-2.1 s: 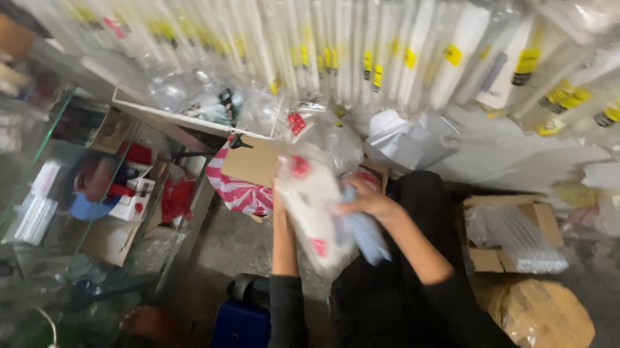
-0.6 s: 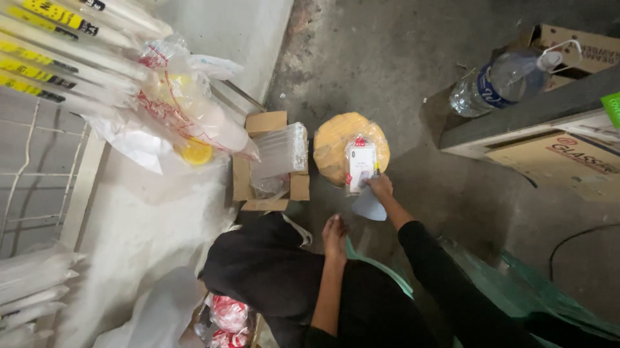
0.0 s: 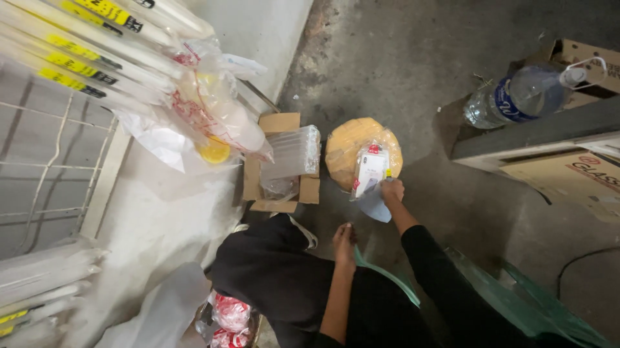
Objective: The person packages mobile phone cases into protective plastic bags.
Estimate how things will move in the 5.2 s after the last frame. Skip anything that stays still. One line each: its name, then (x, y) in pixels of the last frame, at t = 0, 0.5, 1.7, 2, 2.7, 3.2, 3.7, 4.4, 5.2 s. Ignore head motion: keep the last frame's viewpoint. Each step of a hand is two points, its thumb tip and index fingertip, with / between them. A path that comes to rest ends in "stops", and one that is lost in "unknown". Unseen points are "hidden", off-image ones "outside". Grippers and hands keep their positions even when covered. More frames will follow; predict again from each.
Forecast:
bagged white phone case with red labels: (371, 171) (379, 164) (291, 262) (293, 251) (296, 261) (292, 256) (309, 270) (300, 271) (292, 258)
blue-grey wiping cloth: (376, 206) (392, 193) (307, 314) (319, 246) (358, 229) (320, 289) (296, 285) (298, 259) (283, 324)
left hand: (348, 223)/(352, 224) (360, 219)/(360, 216) (317, 330)/(302, 314) (312, 315)/(308, 308) (299, 318)/(295, 306) (304, 312)/(298, 303) (311, 320)/(301, 305) (304, 323)/(297, 310) (303, 318)/(293, 303)
right hand: (381, 182)/(388, 181) (395, 169)/(398, 168) (297, 331)/(321, 260) (314, 253)/(323, 233) (370, 224)/(355, 208) (319, 283)/(318, 273) (294, 311)/(272, 314) (290, 292)/(274, 278) (285, 333)/(266, 335)

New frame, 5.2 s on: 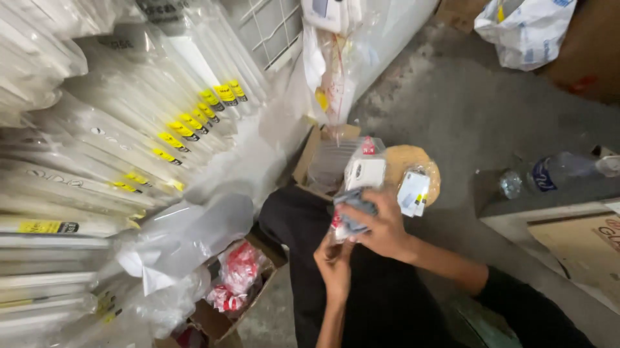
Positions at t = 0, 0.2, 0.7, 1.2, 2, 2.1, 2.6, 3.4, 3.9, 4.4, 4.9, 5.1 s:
bagged white phone case with red labels: (361, 184) (361, 195) (340, 203) (346, 225) (324, 221) (323, 207) (331, 219) (336, 231) (335, 239) (331, 233) (316, 215) (326, 236)
blue-grey wiping cloth: (354, 211) (384, 152) (355, 233) (330, 203) (304, 243) (301, 248) (332, 186) (331, 189) (331, 191) (308, 195) (303, 220) (315, 190)
left hand: (353, 235)/(346, 223) (355, 237)/(349, 226) (332, 241)/(331, 209) (327, 233)/(345, 220) (316, 236)/(325, 218) (308, 239)/(323, 222) (322, 227)/(329, 204) (320, 238)/(328, 213) (314, 219)/(321, 193) (314, 226)/(329, 207) (292, 223)/(317, 201) (307, 222)/(312, 185)
right hand: (348, 225)/(343, 209) (374, 156)/(378, 140) (346, 238)/(345, 218) (336, 226)/(326, 206) (326, 208)/(325, 182) (317, 264)/(303, 245) (333, 210)/(326, 190) (329, 219)/(323, 198) (328, 192)/(329, 179) (315, 228)/(302, 214) (315, 230)/(305, 213) (332, 193)/(325, 172)

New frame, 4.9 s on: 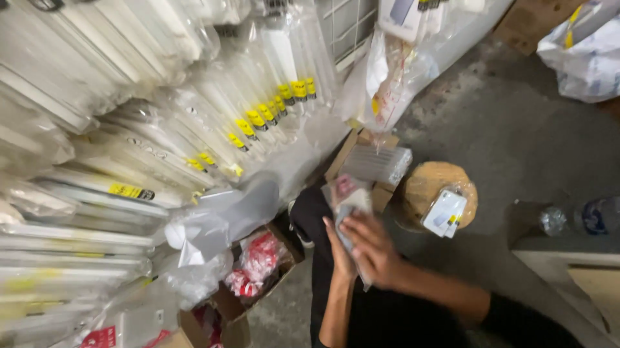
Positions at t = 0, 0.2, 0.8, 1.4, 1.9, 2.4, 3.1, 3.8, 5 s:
bagged white phone case with red labels: (353, 220) (365, 242) (360, 241) (345, 221) (346, 222) (363, 241) (343, 223) (345, 222) (380, 236)
blue-grey wiping cloth: (347, 222) (360, 196) (354, 200) (336, 255) (353, 224) (370, 195) (349, 243) (335, 235) (390, 183)
left hand: (328, 223)/(355, 206) (350, 225)/(356, 190) (340, 214)/(366, 198) (306, 210)/(337, 188) (312, 219)/(347, 197) (353, 224)/(366, 209) (320, 218)/(345, 206) (329, 225)/(346, 214) (366, 224)/(384, 196)
right hand: (357, 235)/(350, 216) (376, 201)/(372, 179) (365, 216)/(361, 189) (349, 273)/(337, 250) (356, 256)/(348, 232) (371, 218)/(373, 192) (356, 269)/(352, 243) (344, 254)/(335, 229) (386, 204)/(385, 182)

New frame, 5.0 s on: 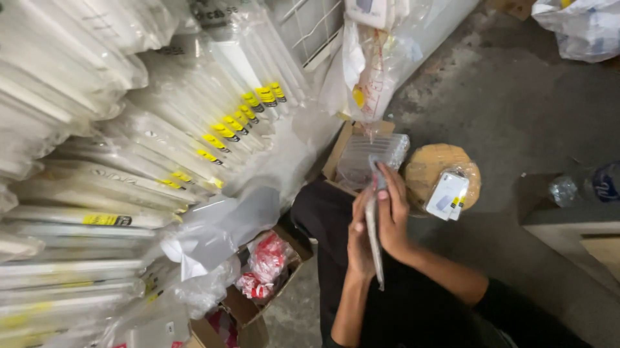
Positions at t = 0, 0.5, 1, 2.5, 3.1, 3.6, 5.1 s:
bagged white phone case with red labels: (373, 232) (376, 245) (374, 241) (381, 206) (368, 221) (369, 192) (379, 249)
blue-grey wiping cloth: (379, 177) (368, 196) (368, 180) (390, 210) (374, 151) (334, 235) (362, 161)
left hand: (357, 221)/(375, 190) (357, 230)/(375, 208) (356, 227)/(371, 208) (375, 182)/(379, 147) (353, 196)/(372, 177) (368, 201)/(363, 202) (371, 218)/(363, 175)
right hand: (378, 199)/(374, 176) (375, 199)/(368, 182) (367, 217)/(356, 198) (394, 222)/(394, 190) (379, 193)/(373, 179) (357, 258)/(345, 241) (368, 173)/(363, 162)

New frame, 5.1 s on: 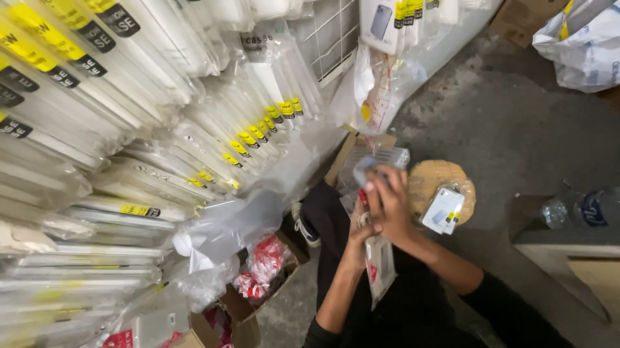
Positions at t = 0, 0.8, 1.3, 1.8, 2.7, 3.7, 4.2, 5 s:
bagged white phone case with red labels: (376, 253) (369, 246) (371, 226) (372, 207) (369, 230) (336, 227) (342, 230) (339, 238)
blue-grey wiping cloth: (366, 171) (344, 186) (386, 198) (391, 201) (364, 203) (315, 215) (339, 184) (334, 186)
left hand: (370, 224)/(366, 184) (347, 213)/(350, 179) (357, 210)/(363, 172) (377, 212)/(376, 194) (342, 217)/(363, 203) (322, 220)/(335, 203) (326, 218)/(341, 198) (317, 221)/(335, 199)
right hand: (371, 183)/(367, 171) (353, 218)/(347, 193) (387, 197)/(381, 189) (388, 180)/(382, 184) (363, 213)/(363, 200) (315, 212)/(319, 208) (337, 187)/(339, 183) (336, 199)/(332, 192)

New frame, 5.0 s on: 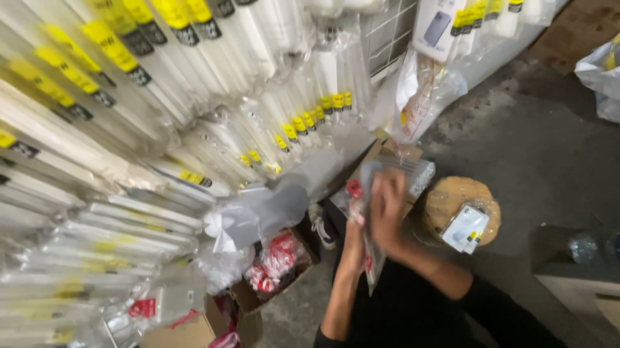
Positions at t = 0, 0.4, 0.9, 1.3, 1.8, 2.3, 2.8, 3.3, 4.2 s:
bagged white phone case with red labels: (367, 235) (375, 239) (369, 228) (386, 239) (381, 231) (370, 232) (371, 209) (397, 228) (388, 237)
blue-grey wiping cloth: (371, 181) (378, 180) (365, 199) (382, 181) (390, 193) (377, 206) (375, 235) (445, 233) (384, 202)
left hand: (348, 215)/(365, 197) (352, 206)/(370, 193) (358, 217)/(372, 207) (390, 225)/(386, 201) (378, 224)/(384, 205) (353, 225)/(375, 213) (345, 213)/(383, 212) (399, 221)/(383, 199) (376, 230)/(391, 214)
right hand: (371, 194)/(368, 187) (376, 195)/(376, 181) (371, 214)/(369, 192) (386, 196)/(385, 173) (398, 195)/(394, 186) (379, 227)/(378, 215) (377, 248)/(374, 223) (418, 211)/(417, 188) (400, 201)/(395, 199)

